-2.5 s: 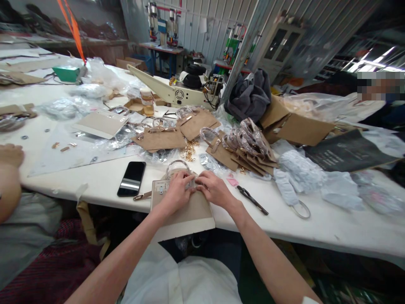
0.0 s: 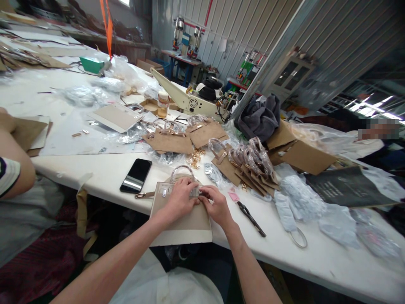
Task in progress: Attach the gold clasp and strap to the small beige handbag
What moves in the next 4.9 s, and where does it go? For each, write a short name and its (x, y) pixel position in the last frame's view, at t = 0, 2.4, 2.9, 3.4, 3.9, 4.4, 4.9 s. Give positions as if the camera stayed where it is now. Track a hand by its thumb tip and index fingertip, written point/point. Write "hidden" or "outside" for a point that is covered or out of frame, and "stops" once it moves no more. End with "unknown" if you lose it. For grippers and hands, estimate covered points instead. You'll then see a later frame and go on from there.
slim black metal hand tool: (251, 219) (287, 225) (255, 197) (214, 184) (210, 182) (206, 182) (204, 184)
right hand: (203, 197)/(200, 191) (285, 200)/(277, 213) (259, 180)/(251, 198) (216, 167)/(213, 184) (210, 168)/(209, 186) (206, 171)/(206, 188) (202, 172)/(205, 187)

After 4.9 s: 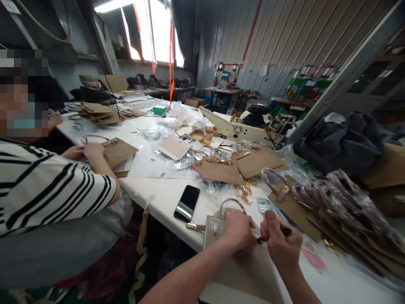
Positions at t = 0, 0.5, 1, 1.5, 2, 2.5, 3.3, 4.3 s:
slim black metal hand tool: (275, 236) (273, 235) (279, 235) (275, 234) (276, 231) (279, 231) (282, 240) (280, 235)
left hand: (257, 239)/(256, 232) (253, 236)/(255, 231) (251, 235)/(256, 233) (251, 236)/(254, 231) (251, 235)/(255, 231) (251, 237)/(256, 232) (247, 236)/(258, 233) (215, 214)/(216, 207)
right hand: (266, 215)/(270, 236) (272, 215)/(271, 237) (284, 211)/(285, 234) (270, 196)/(277, 219) (275, 199)/(283, 222) (277, 203)/(281, 227) (288, 214)/(286, 236) (284, 213)/(282, 228)

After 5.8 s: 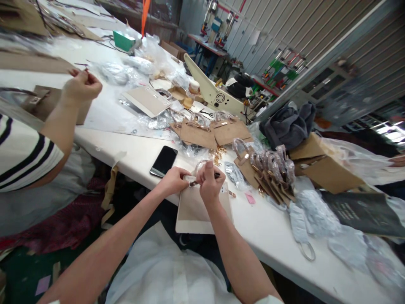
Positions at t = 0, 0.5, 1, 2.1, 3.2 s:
left hand: (188, 183)/(192, 183) (188, 183)/(192, 180) (187, 184)/(193, 180) (189, 184)/(190, 178) (188, 183)/(184, 182)
right hand: (209, 161)/(204, 179) (201, 164)/(197, 182) (215, 156)/(210, 176) (208, 156)/(206, 174) (214, 159)/(208, 176)

